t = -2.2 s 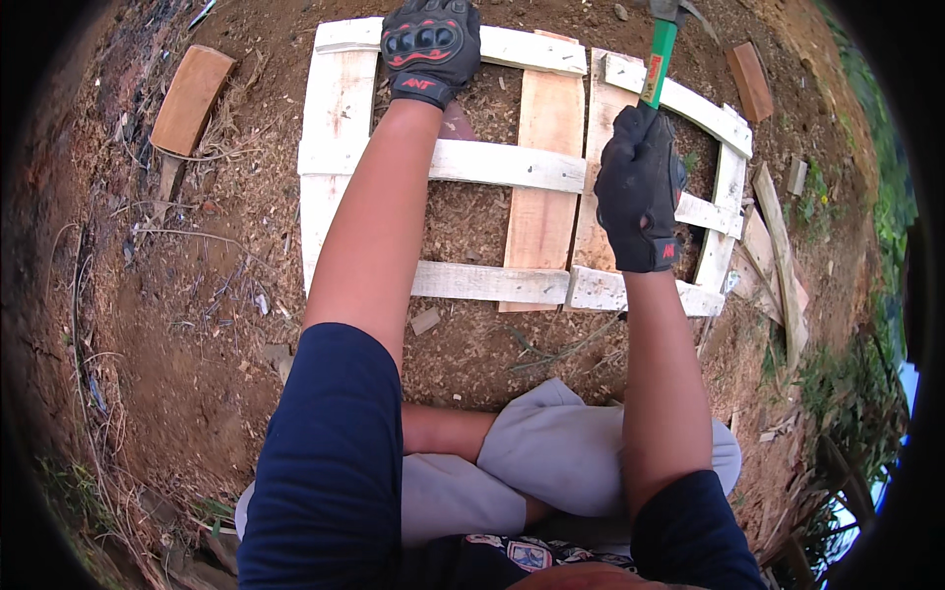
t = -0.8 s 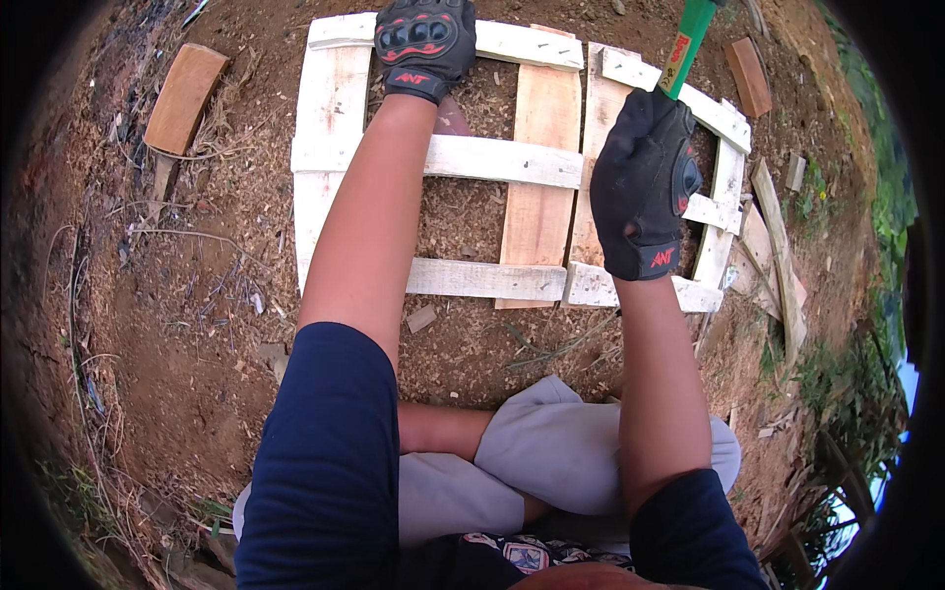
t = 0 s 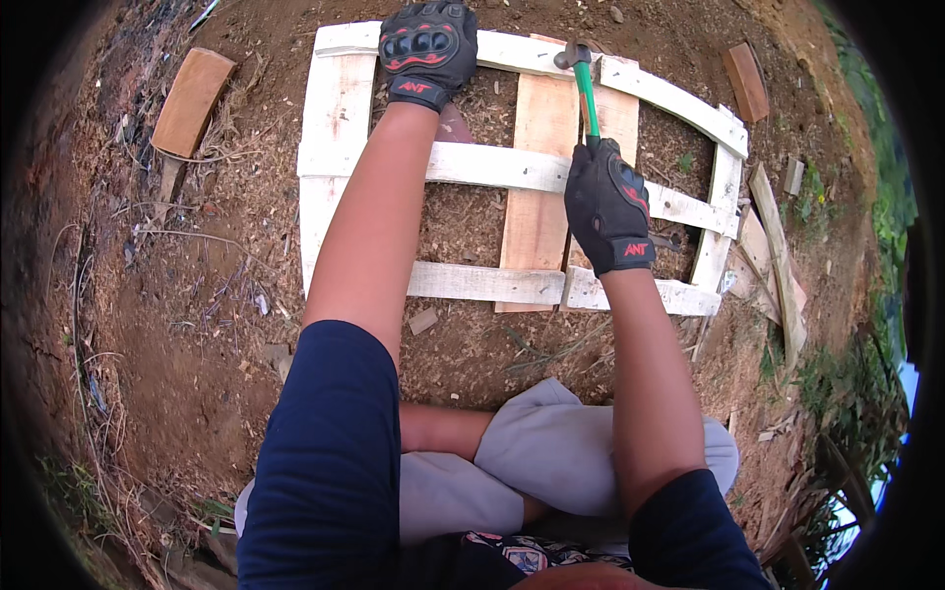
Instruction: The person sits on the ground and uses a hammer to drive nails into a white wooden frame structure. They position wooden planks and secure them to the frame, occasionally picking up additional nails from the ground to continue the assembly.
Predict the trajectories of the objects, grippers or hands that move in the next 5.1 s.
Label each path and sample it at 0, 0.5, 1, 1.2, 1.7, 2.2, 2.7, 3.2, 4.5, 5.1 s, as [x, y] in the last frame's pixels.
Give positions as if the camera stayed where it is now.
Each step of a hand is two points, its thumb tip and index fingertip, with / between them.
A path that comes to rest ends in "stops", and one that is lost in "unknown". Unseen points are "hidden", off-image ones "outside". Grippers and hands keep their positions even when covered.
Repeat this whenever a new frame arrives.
green-handled claw hammer: [589, 112] [588, 91] [713, 72] [756, 69] hidden [807, 462] [806, 440] [804, 443] [799, 407] [800, 416]
white slatted wooden frame: [443, 162] [443, 162] [441, 164] [442, 166] [431, 470] [444, 458] [454, 485] [449, 489] outside [175, 316]
left hand: [469, 16]/[454, 14] [465, 19]/[450, 9] [495, 54]/[479, 23] [459, 69]/[469, 27] [495, 504]/[499, 473] [472, 527]/[483, 501] [540, 553]/[599, 524] [533, 533]/[575, 494] [349, 427]/[266, 319] [180, 206]/[178, 194]
right hand: [584, 142]/[593, 153] [580, 128]/[589, 138] [677, 103]/[667, 118] [712, 90]/[697, 105] [879, 368]/[864, 365] [774, 433]/[763, 442] [767, 417]/[756, 426] [766, 420]/[751, 429] [760, 391]/[748, 396] [762, 403]/[747, 408]

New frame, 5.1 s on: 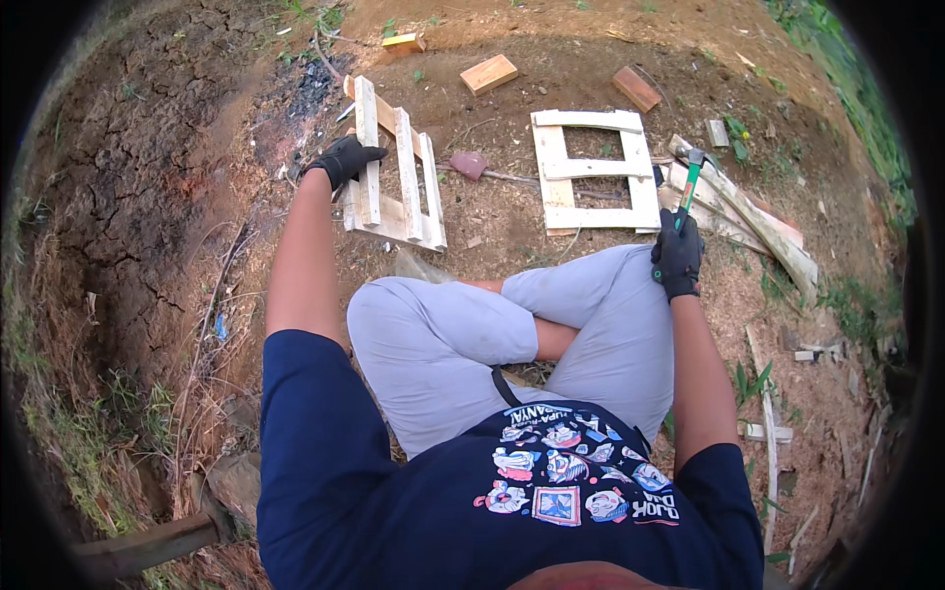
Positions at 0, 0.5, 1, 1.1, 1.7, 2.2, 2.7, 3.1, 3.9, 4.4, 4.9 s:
green-handled claw hammer: [687, 195] [696, 201] [730, 312] [723, 339] [701, 360] stops
white slatted wooden frame: [397, 170] [417, 165] [410, 170] [410, 169] [412, 168] [423, 166] [413, 171] [418, 168] [403, 177] [387, 179] [399, 176]
left hand: [396, 155]/[386, 160] [397, 159]/[382, 151] [390, 157]/[373, 151] [388, 157]/[373, 152] [395, 159]/[377, 153] [399, 158]/[382, 155] [389, 161]/[379, 158] [382, 164]/[374, 167] [357, 165]/[351, 166] [344, 170]/[331, 165] [355, 165]/[342, 162]
right hand: [671, 214]/[674, 230] [677, 219]/[679, 233] [722, 329]/[724, 341] [713, 353]/[718, 361] [706, 272]/[717, 284] [593, 225]/[606, 231] [659, 207]/[668, 213] [695, 195]/[697, 174] [700, 219]/[711, 206] [723, 207]/[727, 185] [723, 212]/[727, 193]

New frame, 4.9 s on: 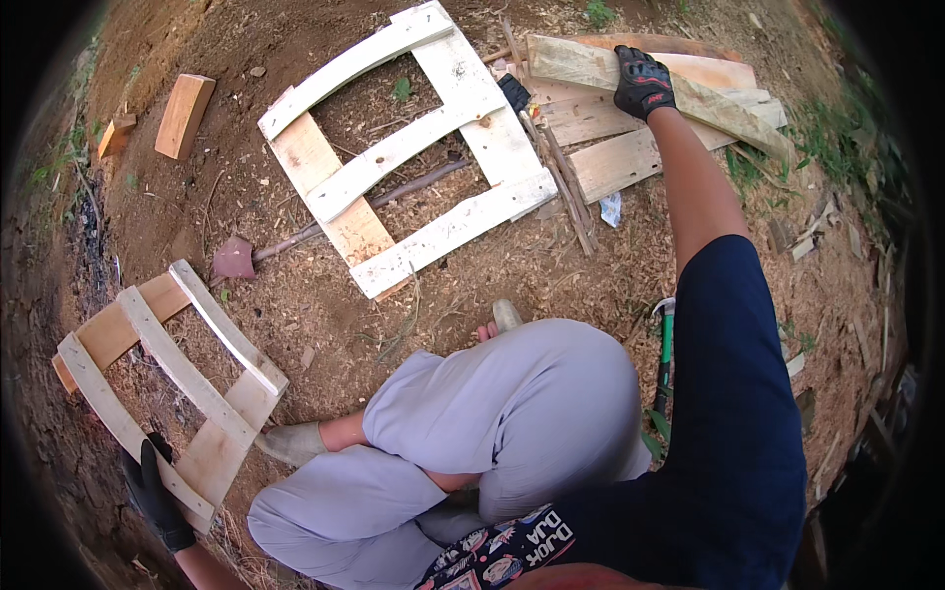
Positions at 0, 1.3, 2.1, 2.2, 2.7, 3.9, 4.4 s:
white slatted wooden frame: [177, 378] [174, 379] [176, 389] [173, 388] stops
long weathered wooden plank: [672, 88] hidden [891, 284] [842, 197] [350, 320] [340, 299] [346, 285]
left hand: [141, 445]/[134, 431] [154, 382]/[146, 371] [147, 386]/[143, 373] [148, 386]/[144, 373] [139, 402]/[140, 385] [142, 398]/[144, 386] [143, 392]/[143, 379]

